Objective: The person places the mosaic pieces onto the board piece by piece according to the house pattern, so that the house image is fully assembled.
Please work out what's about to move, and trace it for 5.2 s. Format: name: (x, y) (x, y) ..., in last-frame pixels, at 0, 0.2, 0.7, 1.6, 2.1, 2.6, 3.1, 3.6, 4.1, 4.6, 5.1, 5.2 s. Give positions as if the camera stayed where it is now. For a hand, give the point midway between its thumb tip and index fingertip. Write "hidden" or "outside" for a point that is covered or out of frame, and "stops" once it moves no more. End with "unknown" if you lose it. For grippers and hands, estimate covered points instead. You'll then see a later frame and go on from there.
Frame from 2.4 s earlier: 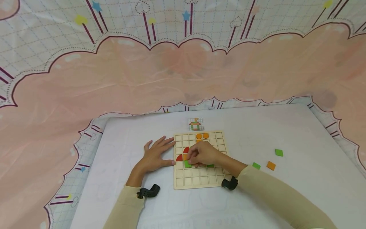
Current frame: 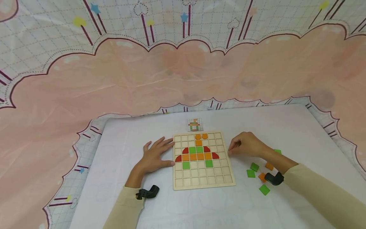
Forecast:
green square tile: (278, 151) (278, 151) (278, 151) (277, 152) (271, 150) (248, 152) (231, 156) (218, 163) (212, 169) (210, 171) stops
right hand: (225, 153) (237, 151) (259, 150) (271, 152) (267, 150) (245, 151) (227, 155) (213, 161) (207, 167) (206, 170) stops

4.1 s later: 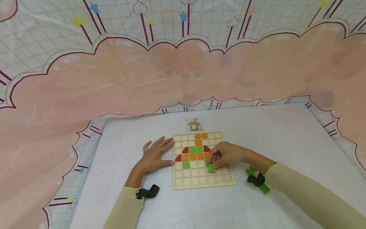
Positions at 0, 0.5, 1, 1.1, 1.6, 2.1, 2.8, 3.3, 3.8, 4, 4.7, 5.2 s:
green square tile: (250, 172) (250, 172) (250, 172) (250, 172) (250, 172) (250, 172) (251, 173) (247, 170) (244, 164) (244, 163) (240, 162) (222, 158)
right hand: (207, 166) (206, 169) (205, 170) (206, 170) (208, 170) (222, 164) (241, 170) (242, 169) (240, 163) (240, 162) (237, 162) (217, 156)

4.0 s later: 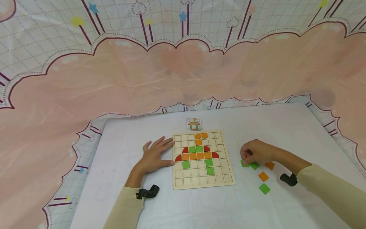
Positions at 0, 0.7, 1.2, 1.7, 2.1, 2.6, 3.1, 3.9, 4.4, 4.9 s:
green square tile: (244, 163) (240, 162) (222, 159) (206, 162) (198, 165) (189, 169) (186, 173) stops
right hand: (240, 162) (237, 162) (217, 156) (201, 159) (193, 161) (183, 167) (182, 171) (183, 173) (191, 169) (207, 161)

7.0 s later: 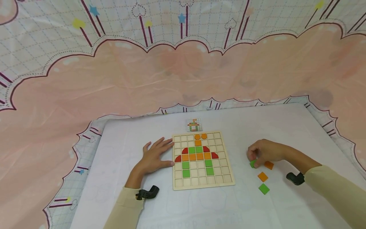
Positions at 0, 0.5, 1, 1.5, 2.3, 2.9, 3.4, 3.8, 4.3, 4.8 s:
green square tile: (253, 164) (239, 163) (225, 165) (215, 171) (212, 178) stops
right hand: (248, 164) (235, 162) (219, 164) (211, 169) (207, 176) (207, 179) (212, 179) (228, 170) (251, 171) (255, 173)

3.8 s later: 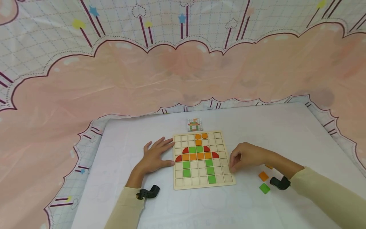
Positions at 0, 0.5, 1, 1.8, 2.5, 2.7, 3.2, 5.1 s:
orange square tile: (263, 176) (263, 176) (260, 174) (251, 166) (228, 160) (222, 162) (210, 169) (203, 180)
right hand: (228, 170) (251, 171) (255, 173) (248, 164) (225, 159) (219, 160) (207, 167) (201, 180)

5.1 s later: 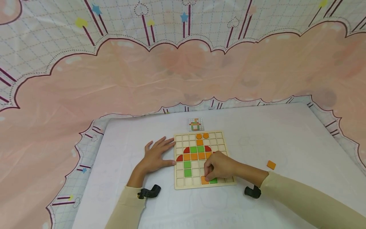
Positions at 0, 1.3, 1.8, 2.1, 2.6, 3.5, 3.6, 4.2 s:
orange square tile: (271, 165) (271, 165) (271, 165) (271, 165) (269, 164) (244, 155) (239, 155) (215, 161)
right hand: (202, 180) (235, 162) (258, 159) (266, 162) (265, 163) (240, 154) (235, 154) (211, 159)

